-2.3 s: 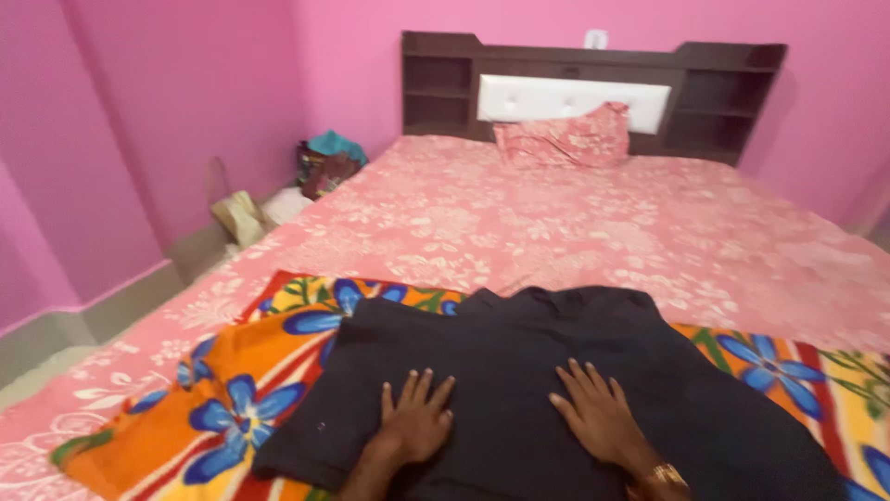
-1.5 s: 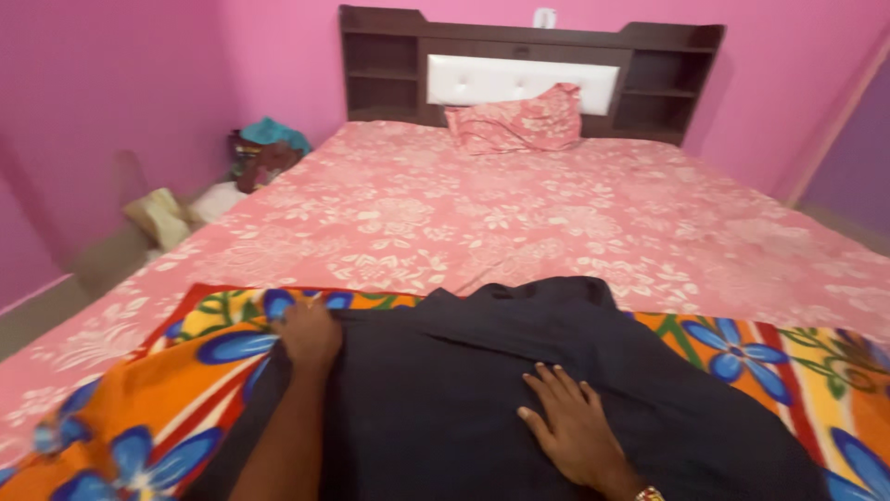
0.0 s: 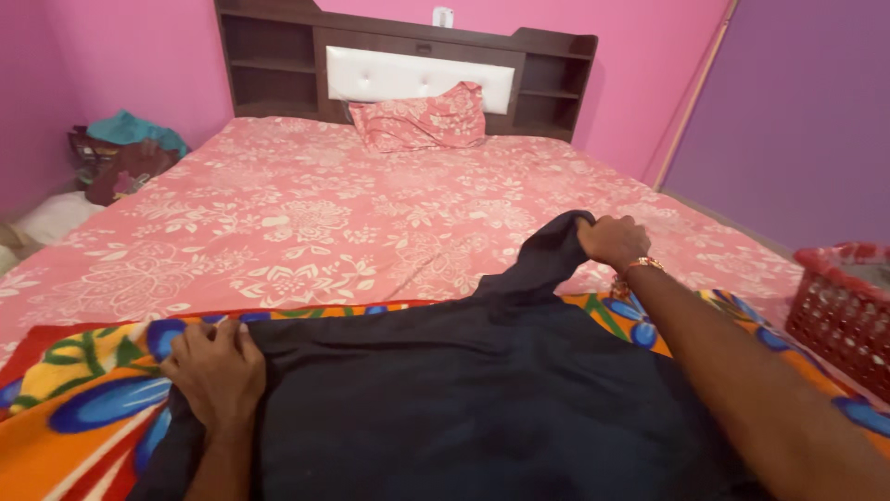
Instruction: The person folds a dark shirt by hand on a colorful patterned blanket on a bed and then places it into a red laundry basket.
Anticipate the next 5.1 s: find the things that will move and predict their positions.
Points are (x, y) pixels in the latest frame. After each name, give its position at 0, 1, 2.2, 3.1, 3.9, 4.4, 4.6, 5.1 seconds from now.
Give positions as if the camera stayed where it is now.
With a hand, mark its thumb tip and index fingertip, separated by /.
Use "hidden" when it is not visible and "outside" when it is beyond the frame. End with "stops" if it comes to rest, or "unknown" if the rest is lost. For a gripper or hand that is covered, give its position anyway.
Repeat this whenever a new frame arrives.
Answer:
dark navy shirt: (459, 411) (472, 456) (466, 464) (453, 466) (438, 464) stops
left hand: (242, 327)/(232, 326) (174, 486)/(216, 459) (302, 443)/(285, 398) (300, 445)/(283, 399) (259, 440)/(247, 400) (207, 435)/(175, 407) (171, 427)/(159, 429) (144, 422)/(134, 417)
right hand: (582, 222)/(597, 231) (692, 363)/(675, 352) (651, 365)/(659, 392) (530, 391)/(526, 362) (529, 420)/(518, 385) (552, 409)/(564, 370) stops

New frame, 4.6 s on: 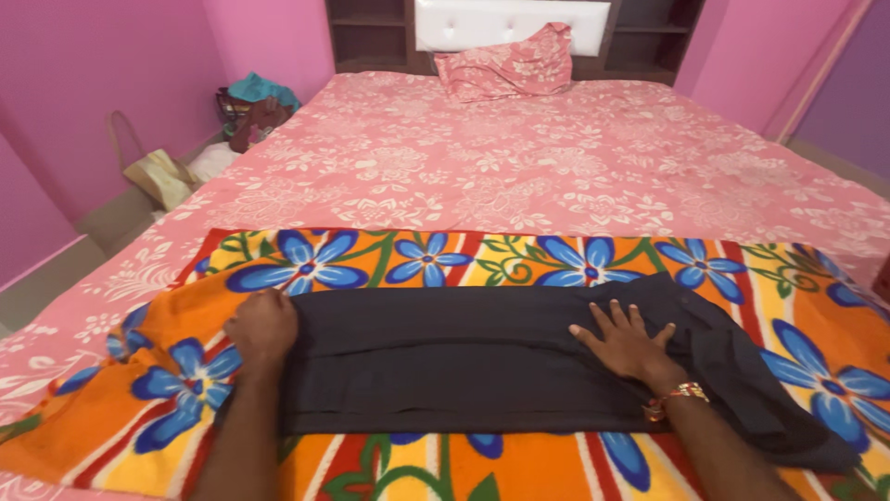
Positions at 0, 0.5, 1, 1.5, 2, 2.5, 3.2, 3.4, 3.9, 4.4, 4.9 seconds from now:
dark navy shirt: (480, 356) (477, 358) (460, 360) (462, 361) (470, 360) (465, 358) (472, 357) (473, 356) (469, 359) (475, 357) (491, 355)
left hand: (287, 296)/(279, 298) (270, 292)/(264, 288) (252, 288)/(251, 295) (256, 293)/(252, 300) (269, 295)/(266, 303) (245, 292)/(268, 270) (251, 297)/(250, 303) (245, 278)/(263, 294) (275, 297)/(281, 295) (272, 302)/(246, 299) (367, 321)/(359, 293)
right hand: (574, 332)/(595, 305) (574, 335)/(589, 301) (572, 335)/(565, 309) (573, 335)/(567, 308) (572, 332)/(566, 307) (572, 332)/(564, 307) (572, 332)/(566, 307) (573, 333)/(566, 308) (572, 331)/(566, 306) (572, 330)/(566, 306) (582, 318)/(602, 298)

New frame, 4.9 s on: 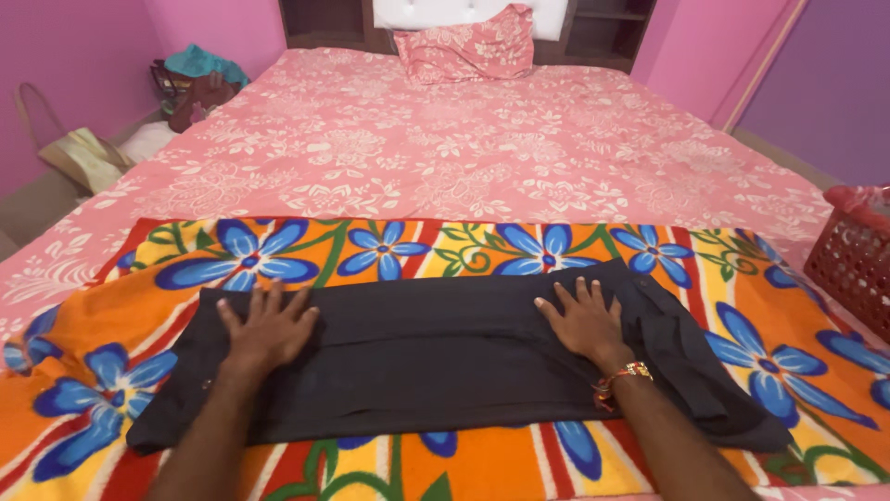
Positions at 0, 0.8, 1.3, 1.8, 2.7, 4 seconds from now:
left hand: (317, 314)/(308, 284) (286, 304)/(243, 275) (288, 303)/(247, 279) (305, 282)/(276, 232) (376, 331)/(386, 283) (465, 297)/(483, 267)
right hand: (540, 303)/(559, 281) (567, 298)/(586, 281) (604, 289)/(619, 273) (544, 293)/(542, 283) (508, 316)/(511, 283) (504, 314)/(509, 284)

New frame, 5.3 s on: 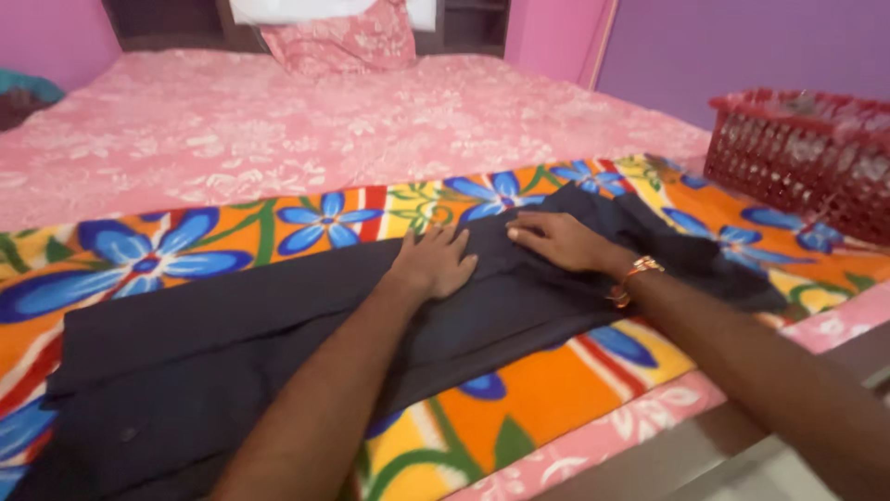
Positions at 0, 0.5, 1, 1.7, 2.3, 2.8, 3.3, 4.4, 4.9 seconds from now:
dark navy shirt: (424, 317) (451, 306) (435, 303) (456, 297) (457, 308) (435, 334) (431, 333) (448, 323) (423, 343)
left hand: (474, 257)/(464, 227) (475, 266)/(460, 233) (476, 269)/(461, 233) (460, 91)/(481, 92) (325, 136)/(351, 136) (265, 256)/(268, 260) (235, 247)/(276, 273) (200, 312)/(197, 284) (186, 341)/(189, 314)
right hand: (518, 236)/(512, 226) (573, 211)/(567, 202) (672, 233)/(690, 238) (567, 23)/(541, 45) (567, 210)/(557, 226) (550, 219)/(554, 231) (548, 223)/(555, 235) (502, 286)/(501, 285) (535, 243)/(529, 222)

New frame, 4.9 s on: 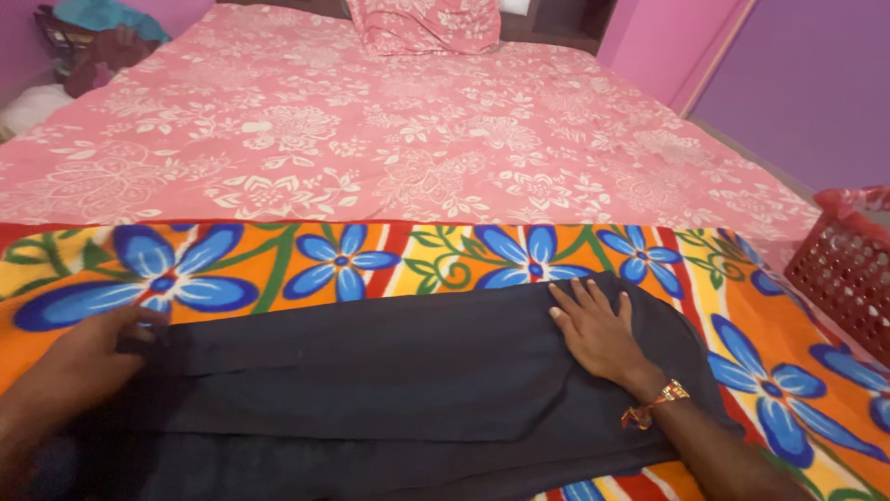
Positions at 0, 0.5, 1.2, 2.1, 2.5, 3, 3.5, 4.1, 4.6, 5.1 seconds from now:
dark navy shirt: (403, 397) (392, 395) (392, 395) (413, 396) (424, 400) (421, 374) stops
left hand: (149, 352)/(162, 320) (302, 373)/(312, 319) (305, 392)/(310, 323) (156, 326)/(131, 338) (158, 309)/(149, 297) (211, 278)/(168, 244) (356, 361)/(344, 305) (345, 357)/(327, 295) (351, 357)/(323, 301) (347, 356)/(321, 300)
right hand: (556, 317)/(555, 286) (581, 309)/(581, 282) (511, 355)/(510, 309) (602, 282)/(614, 290) (623, 276)/(638, 268) (547, 295)/(559, 273) (550, 333)/(573, 297) (587, 313)/(609, 279) (466, 320)/(481, 270) (500, 322)/(522, 282)

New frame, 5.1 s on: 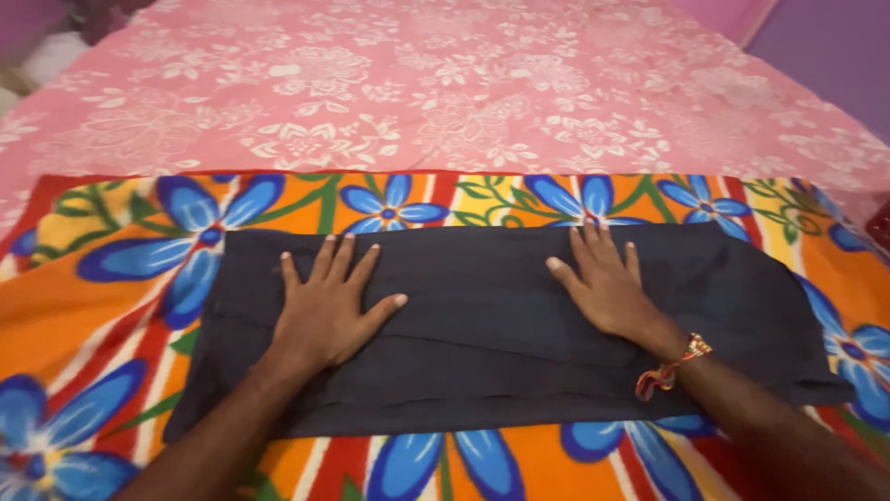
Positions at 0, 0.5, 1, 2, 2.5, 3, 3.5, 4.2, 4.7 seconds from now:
dark navy shirt: (487, 324) (487, 324) (487, 324) (487, 324) (487, 324) (487, 324) (503, 329) (496, 342) (565, 320)
left hand: (400, 301)/(370, 245) (395, 303)/(368, 246) (390, 300)/(370, 247) (390, 297)/(367, 245) (394, 294)/(369, 243) (292, 247)/(251, 228) (270, 246)/(243, 253) (297, 230)/(286, 214) (407, 200)/(366, 182)
right hand: (554, 269)/(578, 227) (576, 269)/(593, 234) (643, 259)/(684, 230) (636, 258)/(674, 226) (640, 254)/(680, 214) (335, 303)/(354, 245) (315, 336)/(333, 268) (317, 335)/(328, 269) (467, 206)/(422, 216)

